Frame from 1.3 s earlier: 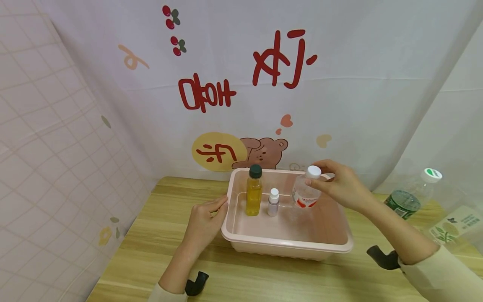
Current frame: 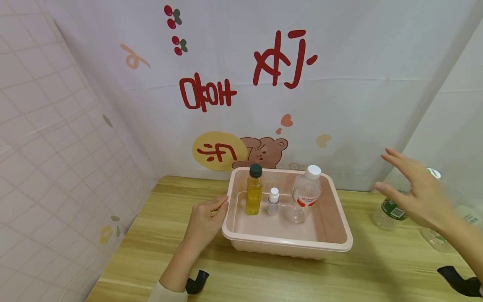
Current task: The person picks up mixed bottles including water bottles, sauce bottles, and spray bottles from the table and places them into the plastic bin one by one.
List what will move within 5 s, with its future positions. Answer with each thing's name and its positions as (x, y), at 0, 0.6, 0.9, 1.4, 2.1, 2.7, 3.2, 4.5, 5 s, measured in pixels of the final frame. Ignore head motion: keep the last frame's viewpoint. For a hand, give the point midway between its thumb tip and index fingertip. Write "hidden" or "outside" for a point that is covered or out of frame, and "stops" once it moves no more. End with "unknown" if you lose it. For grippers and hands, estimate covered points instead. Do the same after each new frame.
clear water bottle with dark green label: (400, 205) (400, 205) (400, 205) (400, 205) (403, 202) (405, 201) (406, 198) (411, 200) (396, 201)
right hand: (382, 169) (414, 169) (427, 170) (435, 175) (433, 181) (434, 179) (434, 179) (454, 163) unknown

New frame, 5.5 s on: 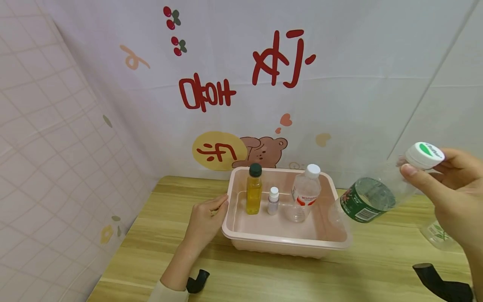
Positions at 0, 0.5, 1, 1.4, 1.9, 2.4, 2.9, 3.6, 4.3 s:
clear water bottle with dark green label: (371, 197) (339, 198) (309, 196) (286, 196) (269, 203) (262, 209) stops
right hand: (412, 163) (370, 168) (328, 169) (295, 175) (271, 183) (263, 191) (261, 193) (258, 188) (270, 188)

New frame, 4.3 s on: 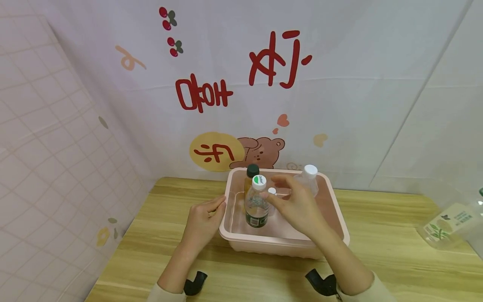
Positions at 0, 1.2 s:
right hand: (267, 188) (341, 185)

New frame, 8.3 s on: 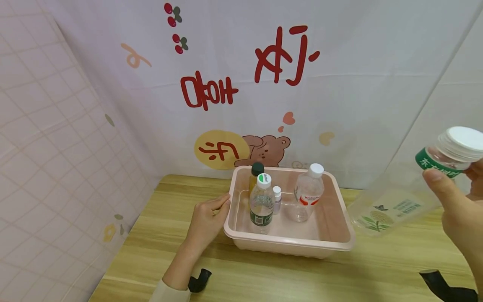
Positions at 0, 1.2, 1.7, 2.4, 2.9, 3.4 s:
large clear tea bottle with leaf label: hidden (340, 203) (327, 211) (318, 216) stops

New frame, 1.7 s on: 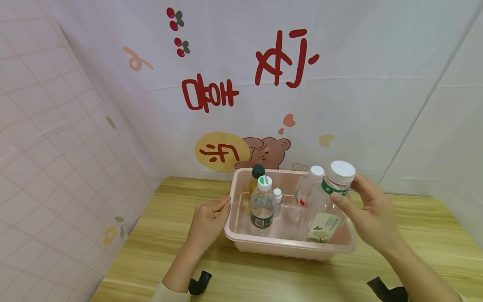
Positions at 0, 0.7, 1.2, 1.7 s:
large clear tea bottle with leaf label: (328, 212) (319, 217) stops
right hand: (336, 186) (326, 199) (321, 202) (322, 204)

